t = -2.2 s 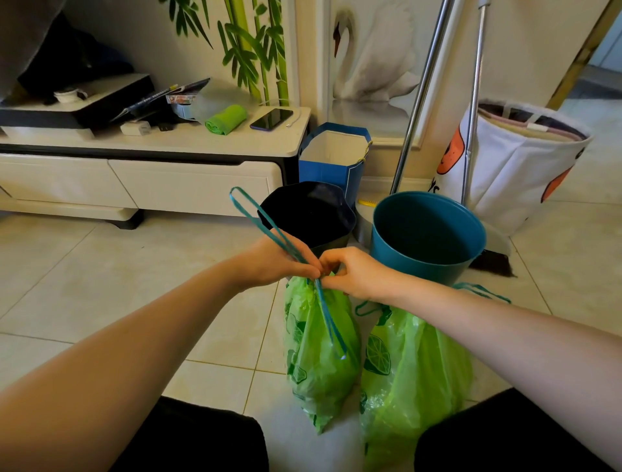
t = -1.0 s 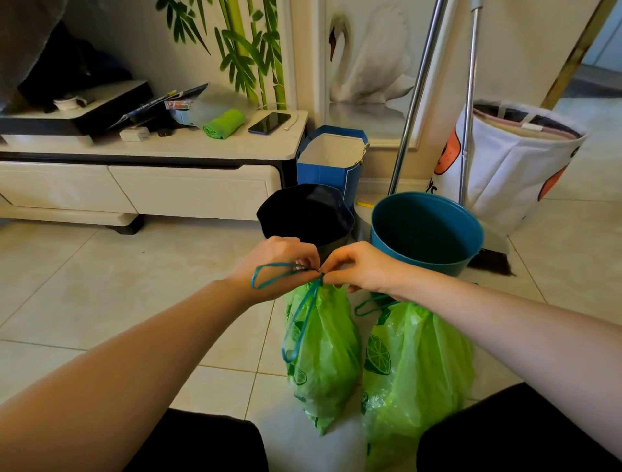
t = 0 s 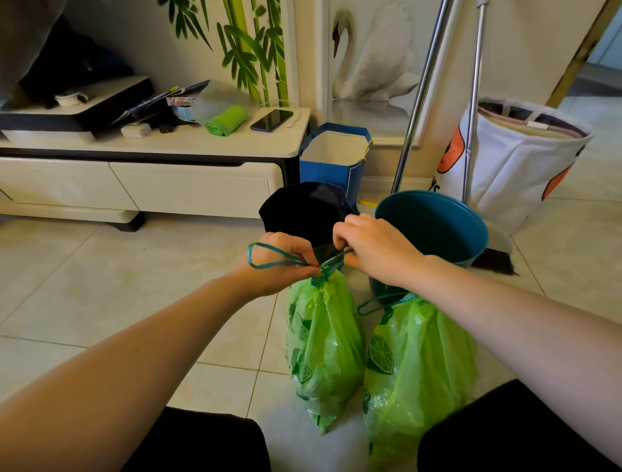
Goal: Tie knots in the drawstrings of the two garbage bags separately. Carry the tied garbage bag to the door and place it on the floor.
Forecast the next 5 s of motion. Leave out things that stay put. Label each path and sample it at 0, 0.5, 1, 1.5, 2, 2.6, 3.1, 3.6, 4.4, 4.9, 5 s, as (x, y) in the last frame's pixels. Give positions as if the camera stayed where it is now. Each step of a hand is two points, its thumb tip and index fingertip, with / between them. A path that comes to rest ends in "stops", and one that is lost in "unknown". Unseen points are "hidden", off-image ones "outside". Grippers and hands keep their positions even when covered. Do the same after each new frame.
green drawstring garbage bag: (326, 348) (324, 345) (326, 347) (329, 348) (330, 344) (331, 348) (336, 348) (338, 348) (339, 339) (347, 298) (355, 283)
larger green drawstring garbage bag: (419, 373) (419, 373) (419, 373) (419, 373) (419, 373) (419, 373) (428, 371) (444, 372) (435, 366) (433, 292) (433, 295)
left hand: (320, 271)/(315, 269) (305, 263)/(303, 265) (268, 225)/(277, 239) (263, 257)/(254, 266) (245, 217)/(259, 220) (361, 204)/(362, 212) (343, 207)/(345, 209) (342, 205)/(344, 205) (351, 225)/(343, 207) (377, 194)/(371, 197) (387, 192)/(379, 197)
right hand: (344, 254)/(338, 247) (373, 232)/(364, 235) (387, 213)/(389, 222) (405, 235)/(403, 239) (403, 212)/(386, 213) (361, 225)/(349, 203) (484, 290)/(458, 295) (475, 260)/(485, 264) (398, 274)/(413, 285) (394, 184)/(405, 188) (392, 196)/(401, 200)

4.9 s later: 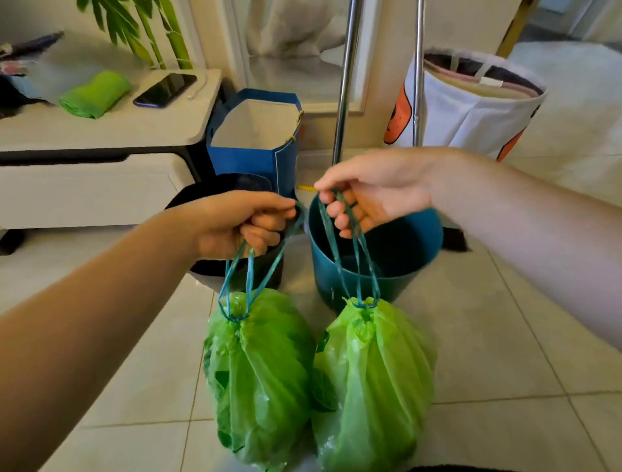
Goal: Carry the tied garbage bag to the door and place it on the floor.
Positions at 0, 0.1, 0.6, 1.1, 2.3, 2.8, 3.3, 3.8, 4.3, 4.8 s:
green drawstring garbage bag: (259, 377) (267, 355) (312, 289) outside hidden hidden hidden hidden hidden hidden
larger green drawstring garbage bag: (372, 384) (375, 369) (464, 325) hidden hidden hidden hidden hidden hidden hidden
left hand: (295, 207)/(285, 215) (309, 203)/(297, 212) (283, 250)/(264, 251) unknown
right hand: (315, 193)/(329, 201) (318, 205)/(328, 213) (461, 227)/(474, 237) unknown

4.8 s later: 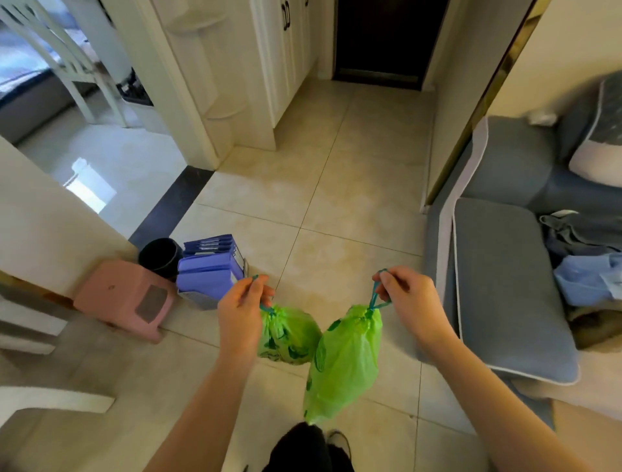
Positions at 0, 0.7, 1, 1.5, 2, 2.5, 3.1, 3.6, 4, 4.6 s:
green drawstring garbage bag: (287, 336) (317, 144) (333, 97) (351, 38) (356, 7) outside outside outside outside outside
larger green drawstring garbage bag: (344, 360) (359, 155) (368, 106) (379, 50) (379, 15) outside outside outside outside outside
left hand: (259, 280)/(271, 283) (312, 114)/(320, 113) (330, 67)/(334, 71) (344, 14)/(349, 17) outside outside outside outside outside outside
right hand: (387, 274)/(374, 281) (393, 101)/(385, 106) (395, 59)/(388, 63) (394, 12)/(393, 21) outside outside outside outside outside outside

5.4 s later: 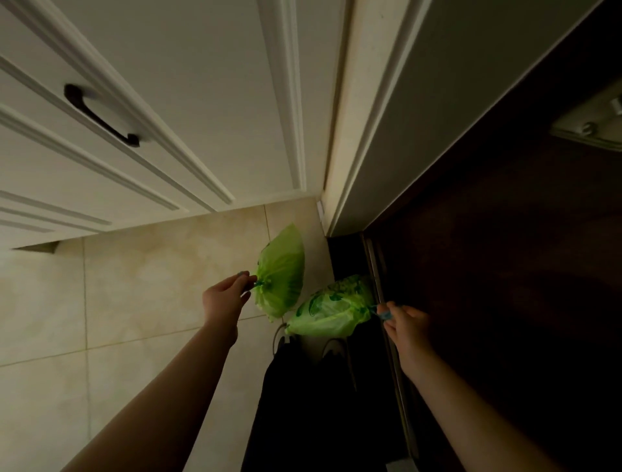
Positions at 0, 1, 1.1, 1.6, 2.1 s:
green drawstring garbage bag: (280, 273) (288, 218) (290, 216) (296, 218) (291, 227)
larger green drawstring garbage bag: (331, 310) (324, 247) (330, 243) (325, 248) (326, 255)
left hand: (246, 277)/(248, 275) (282, 189)/(288, 190) (285, 188)/(291, 190) (293, 208)/(294, 209) (272, 213)/(267, 208)
right hand: (389, 304)/(385, 308) (386, 206)/(380, 199) (391, 202)/(384, 196) (374, 212)/(371, 208) (383, 229)/(381, 230)

